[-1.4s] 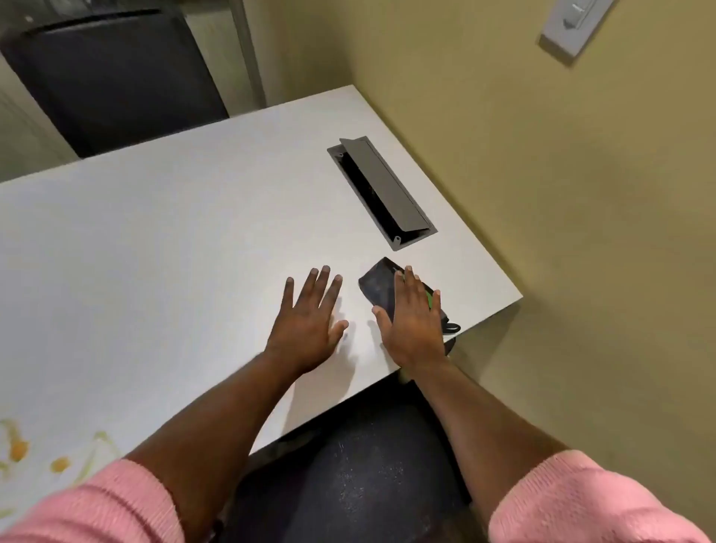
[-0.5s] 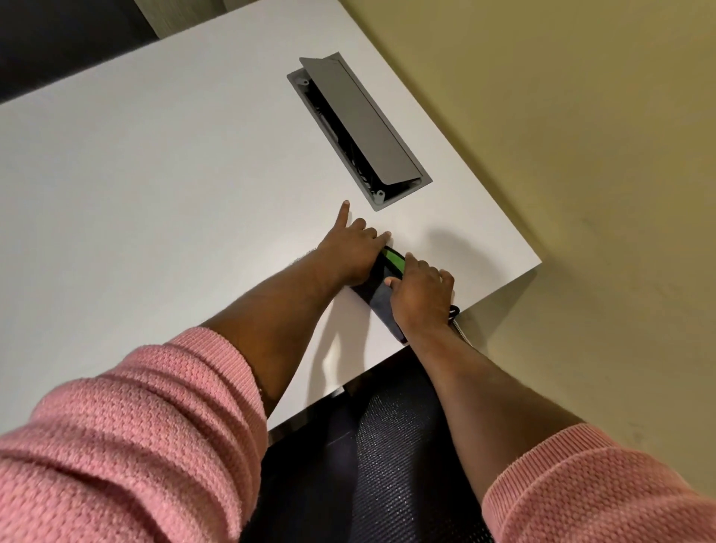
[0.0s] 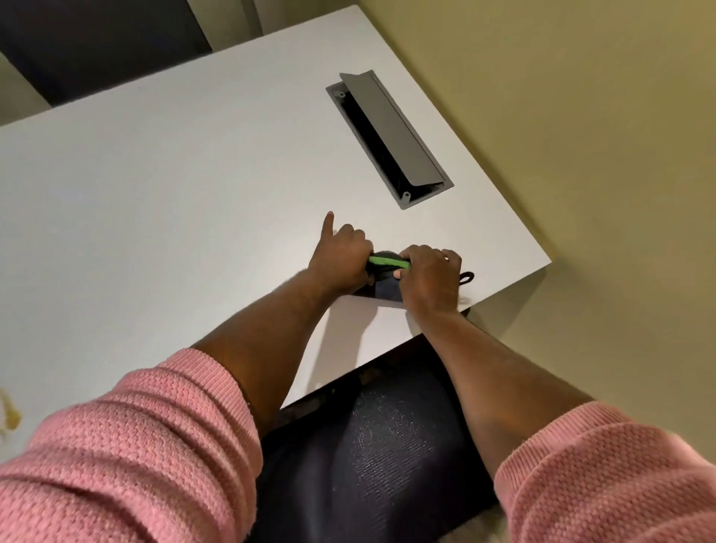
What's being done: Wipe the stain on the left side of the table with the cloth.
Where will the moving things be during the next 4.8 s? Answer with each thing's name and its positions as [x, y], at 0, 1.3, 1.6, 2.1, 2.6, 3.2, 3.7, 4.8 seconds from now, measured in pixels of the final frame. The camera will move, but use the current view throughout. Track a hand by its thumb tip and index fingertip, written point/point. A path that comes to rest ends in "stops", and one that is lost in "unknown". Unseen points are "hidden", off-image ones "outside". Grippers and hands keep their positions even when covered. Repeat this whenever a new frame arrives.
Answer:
dark gray and green cloth: [390, 277] outside outside outside outside outside outside outside
left hand: [363, 269]/[360, 258] outside outside outside outside outside outside outside
right hand: [402, 271]/[403, 259] [8, 520]/outside outside outside outside outside outside outside

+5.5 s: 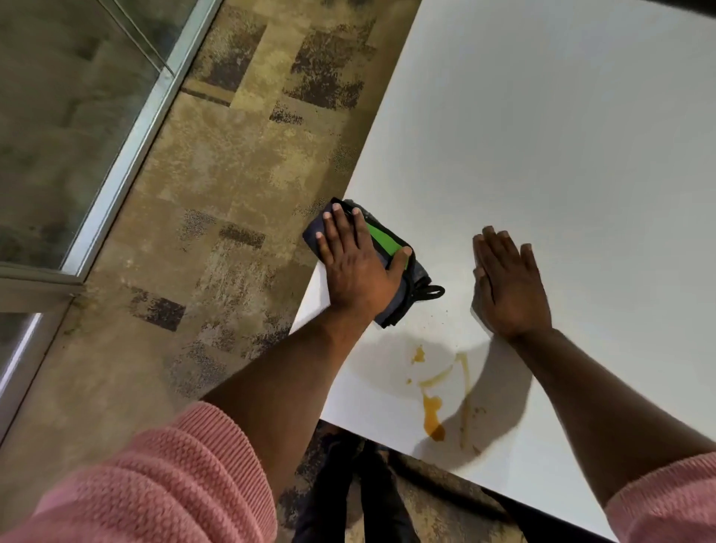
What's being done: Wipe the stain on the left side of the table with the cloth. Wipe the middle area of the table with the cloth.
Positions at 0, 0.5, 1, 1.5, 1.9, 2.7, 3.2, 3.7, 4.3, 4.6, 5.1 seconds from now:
dark gray and green cloth: [367, 261] [427, 292] [432, 299] [437, 343] [429, 343] [455, 385] [480, 435] [476, 433] [481, 436] [483, 445] [456, 444]
left hand: [404, 248]/[353, 213] [454, 299]/[439, 244] [467, 286]/[425, 241] [460, 344]/[453, 290] [453, 340]/[451, 285] [476, 395]/[484, 333] [500, 457]/[519, 393] [410, 359]/[408, 310] [406, 346]/[413, 298] stops
right hand: [485, 271]/[484, 238] [478, 271]/[485, 235] [486, 288]/[495, 252] [488, 289]/[495, 252] [512, 335]/[516, 296] [530, 367]/[532, 327] [542, 368]/[536, 331] [438, 414]/[489, 389] [461, 411]/[511, 405] [468, 417]/[522, 422] [418, 429]/[468, 408]

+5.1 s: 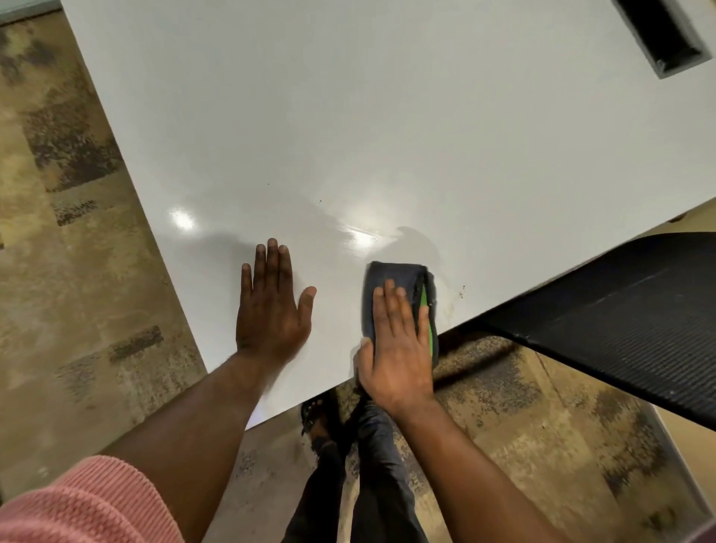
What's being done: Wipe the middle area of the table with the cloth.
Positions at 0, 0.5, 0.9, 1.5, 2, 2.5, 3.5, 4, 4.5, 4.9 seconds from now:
dark gray and green cloth: [399, 322] [405, 317] [398, 314] [436, 308] [379, 341] [326, 316] [315, 218] [280, 326] [283, 232] [216, 200]
left hand: [306, 288]/[277, 250] [304, 288]/[275, 249] [306, 287]/[276, 248] [305, 289]/[276, 250] [306, 287]/[277, 248] [273, 292]/[249, 256] [324, 217]/[290, 180] [298, 320]/[246, 301] [312, 214]/[271, 173] [227, 176]/[183, 143]
right hand: [367, 339]/[386, 290] [369, 345]/[381, 289] [366, 311]/[386, 267] [427, 296]/[463, 273] [347, 344]/[368, 295] [308, 326]/[291, 285] [400, 259]/[383, 223] stops

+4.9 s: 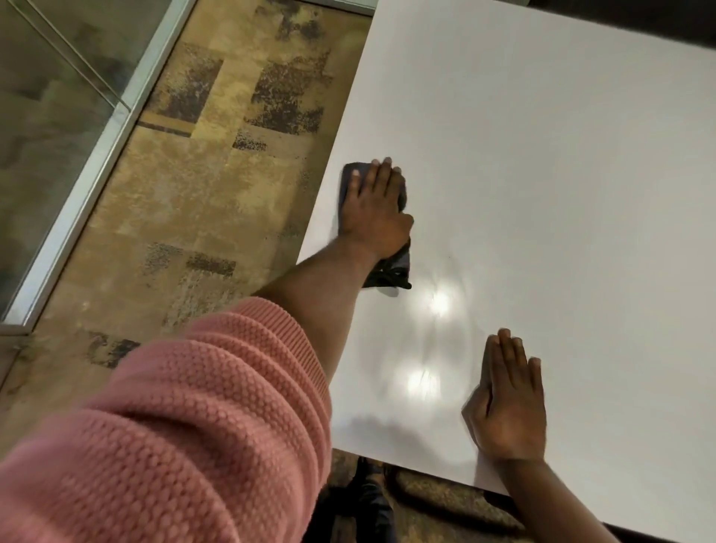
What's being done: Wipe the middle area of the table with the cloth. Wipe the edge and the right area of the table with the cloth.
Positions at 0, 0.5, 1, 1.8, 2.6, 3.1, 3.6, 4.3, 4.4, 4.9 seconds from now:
dark gray and green cloth: [375, 224] [294, 343] [282, 419] [253, 419] [405, 459] [292, 426] [262, 382] [297, 265] [289, 288] [274, 363]
left hand: [398, 213]/[385, 167] [311, 321]/[281, 281] [305, 386]/[276, 349] [263, 410]/[225, 425] [447, 475]/[411, 468] [318, 439]/[281, 439] [257, 377]/[257, 351] [308, 263]/[288, 236] [299, 295]/[279, 266] [308, 387]/[321, 344]
right hand: [491, 387]/[498, 344] [482, 388]/[486, 343] [339, 356]/[341, 314] [337, 358]/[341, 315] [339, 358]/[342, 314] [342, 357]/[343, 314] [337, 359]/[343, 316] [337, 359]/[340, 314] [338, 358]/[340, 313] [367, 354]/[376, 315]

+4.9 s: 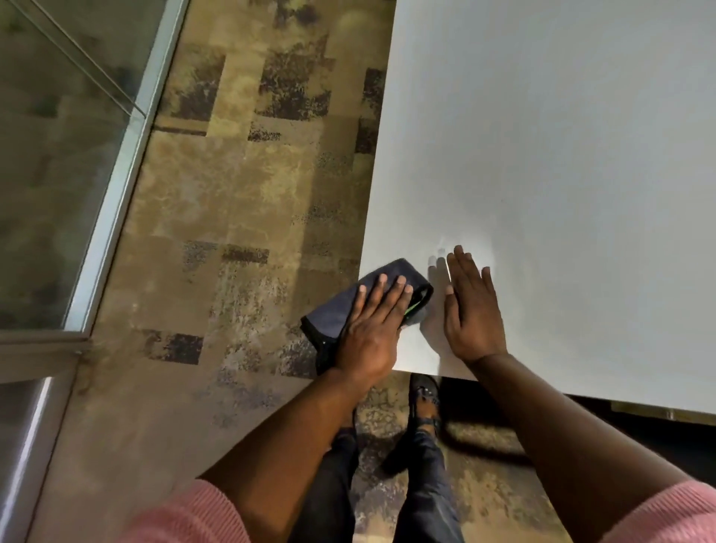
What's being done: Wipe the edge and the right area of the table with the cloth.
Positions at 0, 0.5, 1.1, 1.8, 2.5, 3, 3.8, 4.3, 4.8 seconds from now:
dark gray and green cloth: [365, 309] [399, 318] [399, 345] [673, 355] outside outside outside outside outside
left hand: [397, 326]/[405, 287] [378, 307]/[370, 274] [370, 316]/[368, 308] [626, 291]/[630, 297] outside outside outside outside outside
right hand: [452, 286]/[451, 256] [441, 304]/[433, 272] [456, 336]/[449, 321] outside outside outside outside outside outside

